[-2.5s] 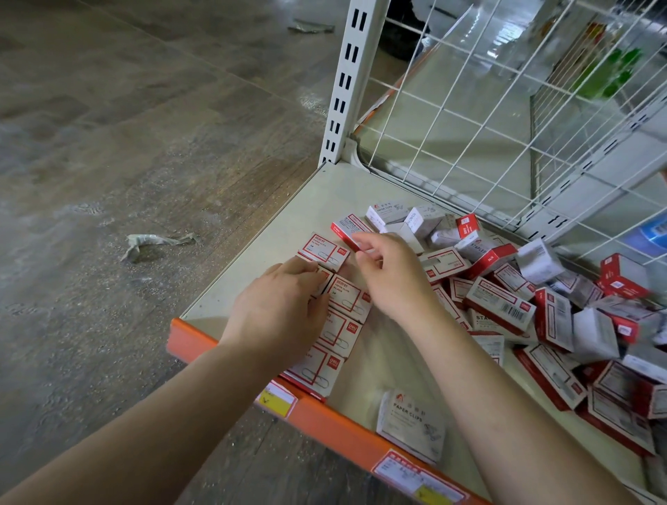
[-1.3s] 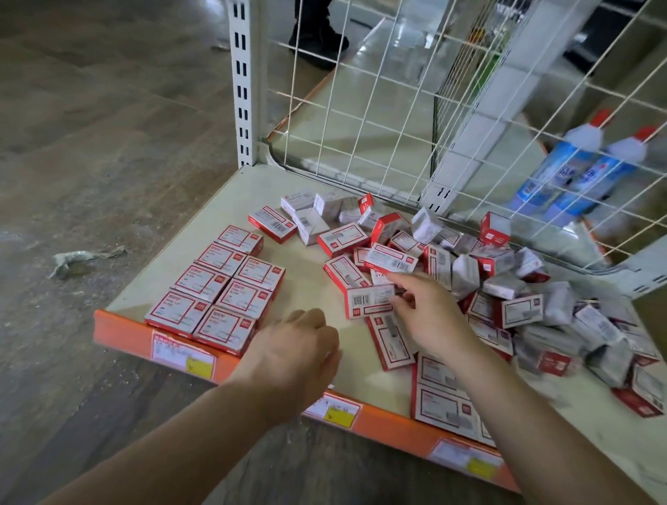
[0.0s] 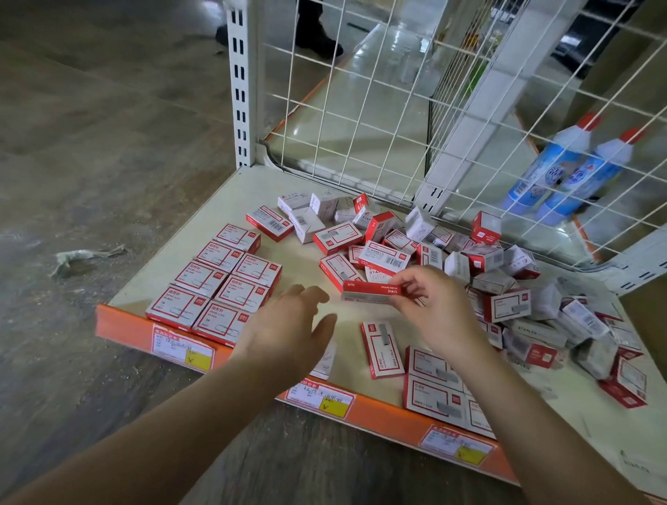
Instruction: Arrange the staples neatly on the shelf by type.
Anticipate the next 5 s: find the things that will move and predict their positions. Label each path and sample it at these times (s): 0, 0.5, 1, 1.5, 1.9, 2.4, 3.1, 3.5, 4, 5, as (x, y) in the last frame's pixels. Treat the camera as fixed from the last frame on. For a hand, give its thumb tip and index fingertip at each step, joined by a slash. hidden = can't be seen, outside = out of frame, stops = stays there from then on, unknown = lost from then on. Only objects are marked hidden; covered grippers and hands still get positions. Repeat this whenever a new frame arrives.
red and white staple box: (372, 292) (347, 310) (342, 313) (344, 316) (353, 284) (338, 303) (337, 299) (341, 301) (436, 319) (450, 338)
left hand: (339, 301)/(334, 280) (320, 296)/(323, 307) (313, 296)/(319, 285) (321, 296)/(309, 267) (334, 302)/(339, 290) (310, 293)/(322, 296) (312, 296)/(313, 292) (315, 298)/(315, 296) (366, 321)/(376, 320) (427, 345)/(431, 324)
right hand: (388, 297)/(385, 281) (364, 313)/(359, 300) (368, 303)/(359, 280) (346, 308)/(339, 297) (360, 282)/(366, 251) (358, 306)/(359, 266) (353, 320)/(359, 285) (356, 322)/(361, 284) (447, 337)/(445, 295) (453, 348)/(444, 321)

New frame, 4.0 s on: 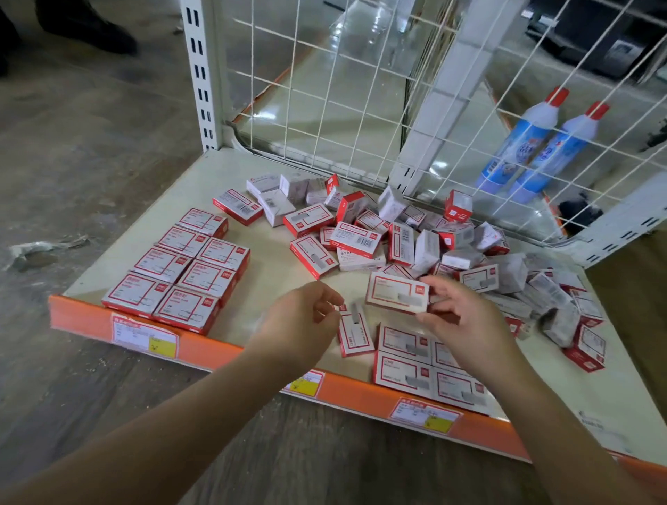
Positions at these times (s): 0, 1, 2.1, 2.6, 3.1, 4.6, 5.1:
red and white staple box: (397, 293) (410, 314) stops
red and white staple box: (354, 330) (354, 330) (354, 330) (354, 330) (350, 322) (342, 298) (345, 315)
left hand: (334, 300)/(344, 298) (396, 321)/(401, 301) (368, 304)/(377, 288) (329, 297)/(338, 278) (310, 310)/(316, 293) (315, 296)/(318, 299) (327, 288)/(336, 265)
right hand: (415, 312)/(413, 271) (423, 323)/(415, 298) (424, 319)/(415, 299) (382, 317)/(384, 295) (332, 338)/(360, 313) (354, 305)/(350, 302) (353, 309)/(348, 296)

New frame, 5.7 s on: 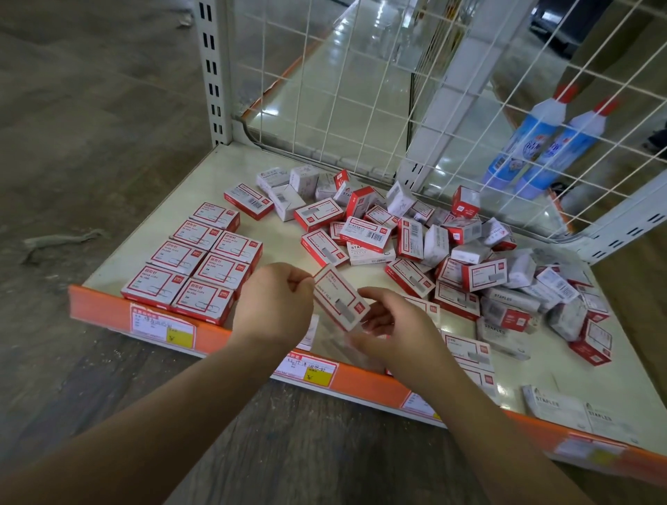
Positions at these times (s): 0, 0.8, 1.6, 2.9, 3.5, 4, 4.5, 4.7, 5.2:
red and white staple box: (340, 298) (353, 293) (432, 306) (474, 325) (482, 321) (469, 323) stops
left hand: (307, 270)/(317, 285) (326, 303)/(321, 272) (381, 320)/(386, 292) (435, 349)/(448, 322) (436, 353)/(448, 324) (437, 350)/(447, 325) (442, 352)/(461, 319) (446, 350)/(461, 318) (443, 344)/(454, 313)
right hand: (343, 327)/(352, 281) (371, 303)/(367, 258) (443, 318)/(441, 284) (485, 337)/(484, 307) (498, 334)/(494, 311) (483, 329)/(474, 298) (476, 331)/(470, 306) (474, 333)/(468, 308) (478, 324)/(473, 312)

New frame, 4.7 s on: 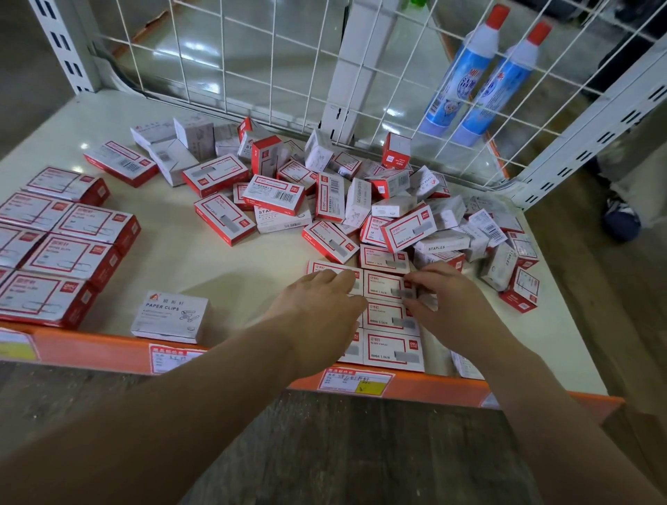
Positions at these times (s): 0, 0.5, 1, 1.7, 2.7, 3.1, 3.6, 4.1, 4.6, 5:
red and white staple box: (409, 228) (409, 228) (410, 229) (407, 230) (399, 233) (383, 240) (340, 271) (331, 291) (345, 328) (339, 332)
left hand: (366, 320)/(384, 282) (362, 313)/(376, 276) (350, 287)/(357, 259) (348, 287)/(358, 254) (344, 283)/(352, 253) (329, 273)/(338, 244) (309, 263)/(315, 252) (298, 289)/(293, 275) (308, 308)/(310, 266) (311, 324)/(322, 280)
right hand: (401, 295)/(396, 269) (404, 285)/(400, 272) (423, 243)/(424, 194) (414, 236)/(415, 202) (403, 238)/(405, 208) (385, 250)/(389, 212) (335, 286)/(348, 244) (343, 310)/(342, 261) (355, 347)/(351, 305) (348, 349)/(347, 298)

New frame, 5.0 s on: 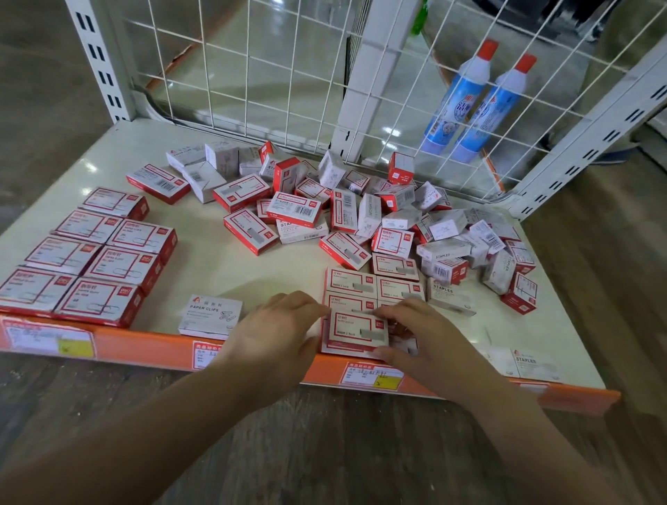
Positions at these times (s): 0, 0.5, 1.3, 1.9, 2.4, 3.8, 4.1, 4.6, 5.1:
white staples box: (401, 219) (401, 219) (401, 219) (401, 219) (401, 219) (400, 219) (406, 222) (357, 272) (321, 284)
left hand: (335, 322)/(342, 284) (334, 332)/(344, 287) (346, 335)/(353, 287) (344, 334)/(351, 290) (344, 335)/(348, 292) (371, 293)/(370, 269) (353, 265)/(355, 243) (323, 263)/(324, 217) (292, 266)/(301, 255)
right hand: (367, 346)/(363, 300) (364, 349)/(358, 306) (363, 351)/(360, 306) (375, 353)/(368, 306) (374, 352)/(368, 306) (407, 212)/(409, 239) (418, 222)/(415, 236) (381, 273)/(375, 267) (344, 270)/(334, 255)

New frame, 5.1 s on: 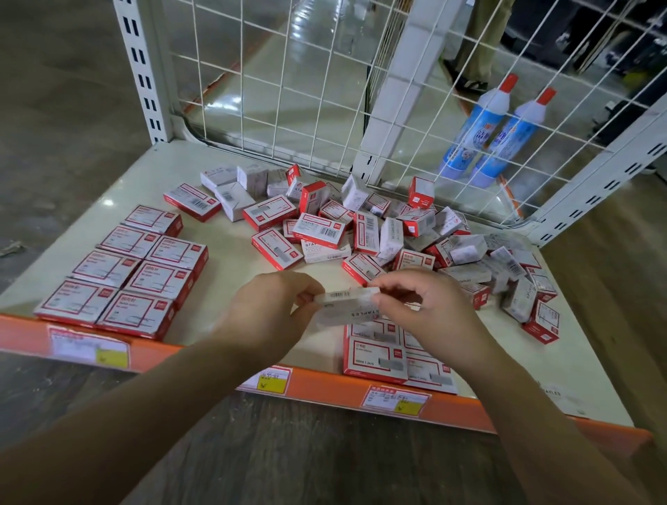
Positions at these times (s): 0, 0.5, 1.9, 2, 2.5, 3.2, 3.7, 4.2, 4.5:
white staples box: (347, 306) (345, 288) (332, 290) (332, 293) (334, 298) (339, 308) (401, 330) (506, 356) (550, 356)
left hand: (320, 287)/(327, 277) (312, 286)/(318, 282) (303, 287)/(307, 283) (305, 294)/(304, 280) (308, 305)/(302, 292) (314, 307)/(308, 282) (345, 324)/(349, 291) (418, 364)/(420, 327) (466, 369)/(469, 335)
right hand: (370, 293)/(360, 278) (353, 295)/(346, 299) (346, 312)/(352, 272) (350, 312)/(352, 270) (359, 310)/(355, 257) (365, 321)/(359, 270) (416, 344)/(416, 303) (506, 367)/(506, 332) (548, 365)/(535, 332)

